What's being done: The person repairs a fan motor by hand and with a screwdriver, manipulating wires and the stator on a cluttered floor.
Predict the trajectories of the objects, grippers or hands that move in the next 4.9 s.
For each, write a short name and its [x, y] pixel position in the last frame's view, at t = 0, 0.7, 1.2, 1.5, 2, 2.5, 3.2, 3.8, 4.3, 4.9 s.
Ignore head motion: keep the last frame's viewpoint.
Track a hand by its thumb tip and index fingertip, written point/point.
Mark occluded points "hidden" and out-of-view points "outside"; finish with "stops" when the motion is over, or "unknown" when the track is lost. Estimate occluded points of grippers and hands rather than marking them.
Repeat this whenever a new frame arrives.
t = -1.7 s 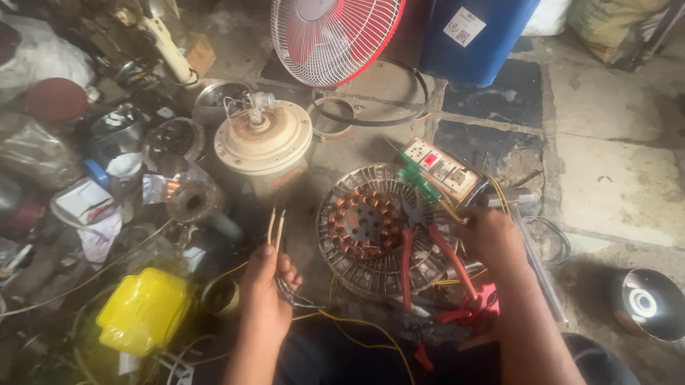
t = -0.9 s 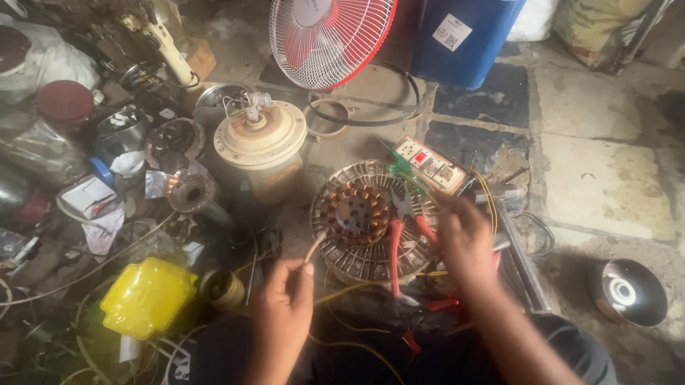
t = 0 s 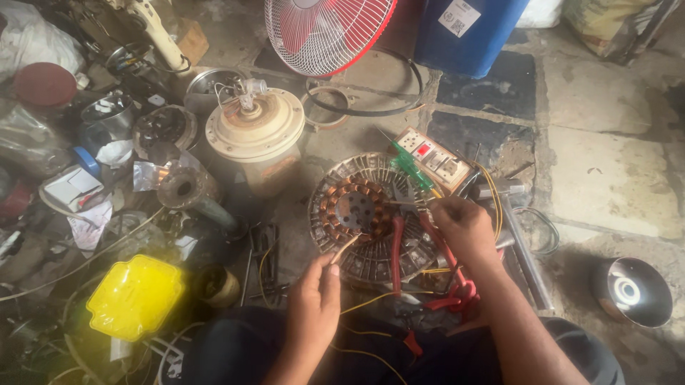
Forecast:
green-handled screwdriver with yellow shaft: [426, 184] [426, 184] [426, 184] [426, 184] [426, 184] [426, 184] [426, 184] [426, 184] [425, 184] [453, 169]
cream test probe with yellow wire: [339, 253] [335, 247] [335, 246] [336, 246] [335, 249] [336, 248] [300, 227] [261, 211] stops
cream test probe with yellow wire: [411, 203] [411, 204] [415, 200] [417, 198] [385, 184] [386, 182] [306, 223] [266, 211] [269, 214] [272, 211]
left hand: [334, 267]/[335, 257] [331, 262]/[330, 247] [330, 264]/[329, 251] [330, 261]/[328, 247] [332, 262]/[332, 249] [333, 264]/[332, 249] [298, 248]/[316, 247] [259, 227]/[270, 227] [260, 227]/[273, 228] [264, 225]/[276, 225]
right hand: [437, 209]/[438, 206] [437, 208]/[436, 208] [440, 206]/[438, 206] [442, 204]/[437, 201] [401, 189]/[393, 178] [400, 188]/[395, 177] [345, 275]/[344, 262] [447, 214]/[451, 212] [449, 223]/[453, 217] [419, 177]/[421, 176]

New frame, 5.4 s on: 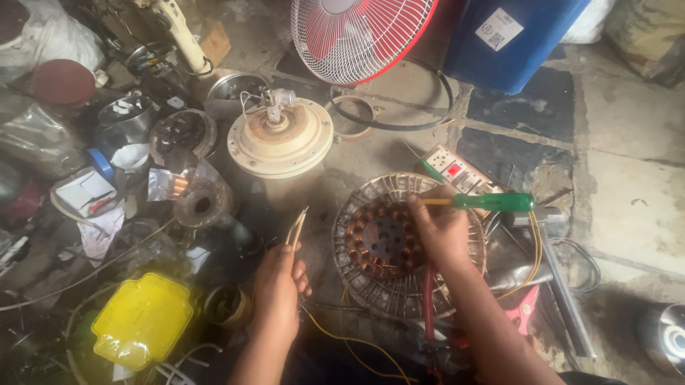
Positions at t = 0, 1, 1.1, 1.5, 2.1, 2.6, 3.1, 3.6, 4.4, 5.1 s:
green-handled screwdriver with yellow shaft: [462, 201] [447, 209] [449, 210] [441, 210] [432, 197] stops
cream test probe with yellow wire: [292, 232] [292, 233] [290, 235] [292, 235] [288, 239] [331, 269] [355, 278] [367, 273] [361, 269] [357, 266]
cream test probe with yellow wire: [298, 232] [298, 233] [297, 235] [298, 235] [295, 239] [342, 274] [468, 208] [442, 208] [448, 190] [449, 195]
left hand: [287, 250]/[299, 249] [289, 252]/[301, 250] [287, 252]/[300, 250] [288, 252]/[301, 250] [286, 258]/[298, 264] [334, 298]/[353, 292] [351, 304]/[354, 292] [354, 290]/[354, 278] [349, 286]/[348, 274] [345, 282]/[343, 271]
right hand: [408, 198]/[417, 204] [402, 206]/[407, 206] [402, 206]/[408, 207] [399, 204]/[406, 207] [459, 224]/[459, 219] [361, 355]/[360, 328] [492, 215]/[480, 224] [467, 214]/[460, 208] [449, 215]/[448, 204] [450, 216]/[451, 206]

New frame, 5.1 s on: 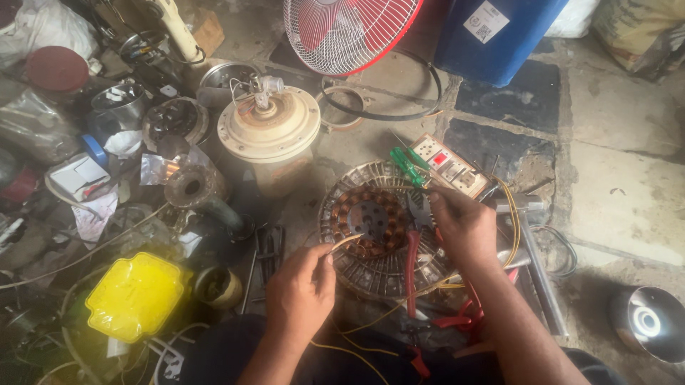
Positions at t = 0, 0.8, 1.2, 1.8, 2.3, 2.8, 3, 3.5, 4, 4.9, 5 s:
cream test probe with yellow wire: [341, 243] [344, 242] [347, 242] [338, 191] [336, 192] [338, 189] [340, 189] [338, 189] [318, 191] [318, 228] [319, 226]
left hand: [330, 258]/[328, 247] [330, 258]/[329, 246] [334, 259]/[333, 247] [329, 202]/[329, 192] [327, 204]/[327, 193] [328, 199]/[327, 191] [329, 200]/[328, 191] [326, 198]/[326, 190] [301, 198]/[303, 188] [303, 225]/[305, 220] [305, 227]/[305, 223]

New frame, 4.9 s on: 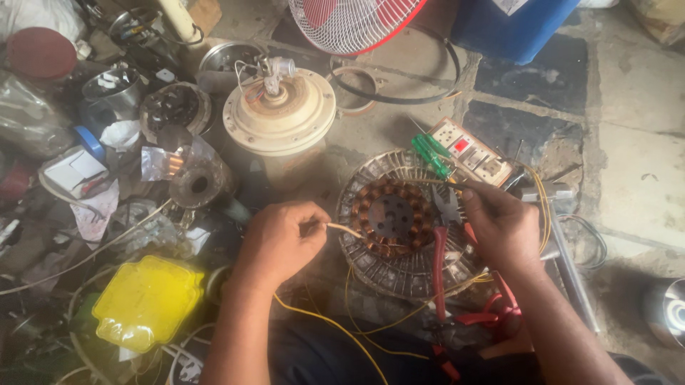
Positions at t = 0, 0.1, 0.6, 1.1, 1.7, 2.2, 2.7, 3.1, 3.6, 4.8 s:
green-handled screwdriver with yellow shaft: [441, 169] [441, 169] [441, 169] [441, 169] [457, 169] [436, 157] [414, 161] [413, 167] [416, 169] [451, 146]
cream test probe with yellow wire: [339, 228] [340, 225] [374, 197] [286, 180] [323, 181] [334, 175] [326, 182] stops
cream test probe with yellow wire: [460, 171] [463, 169] [392, 194] [290, 178] [329, 177] [337, 171] [329, 178] stops
left hand: [323, 225]/[325, 219] [325, 226]/[324, 221] [363, 219]/[380, 225] [281, 193]/[296, 200] [316, 184]/[323, 196] [328, 185]/[333, 197] [323, 190]/[329, 204] stops
right hand: [468, 196]/[471, 185] [468, 193]/[471, 182] [388, 261]/[398, 243] [463, 202]/[469, 185] [466, 201]/[469, 197] [390, 181]/[395, 177] [372, 196]/[377, 188] [367, 201]/[371, 192] [369, 200]/[375, 188] [402, 183]/[412, 167]

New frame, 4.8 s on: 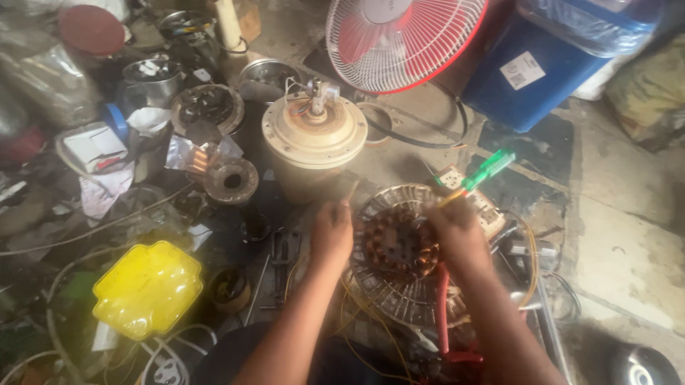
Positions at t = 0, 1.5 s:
green-handled screwdriver with yellow shaft: [469, 185] [488, 219]
cream test probe with yellow wire: [350, 192] [385, 208]
cream test probe with yellow wire: [353, 190] [439, 237]
left hand: [344, 202]/[347, 216] [369, 213]/[367, 211]
right hand: [424, 209]/[432, 197] [469, 262]/[462, 245]

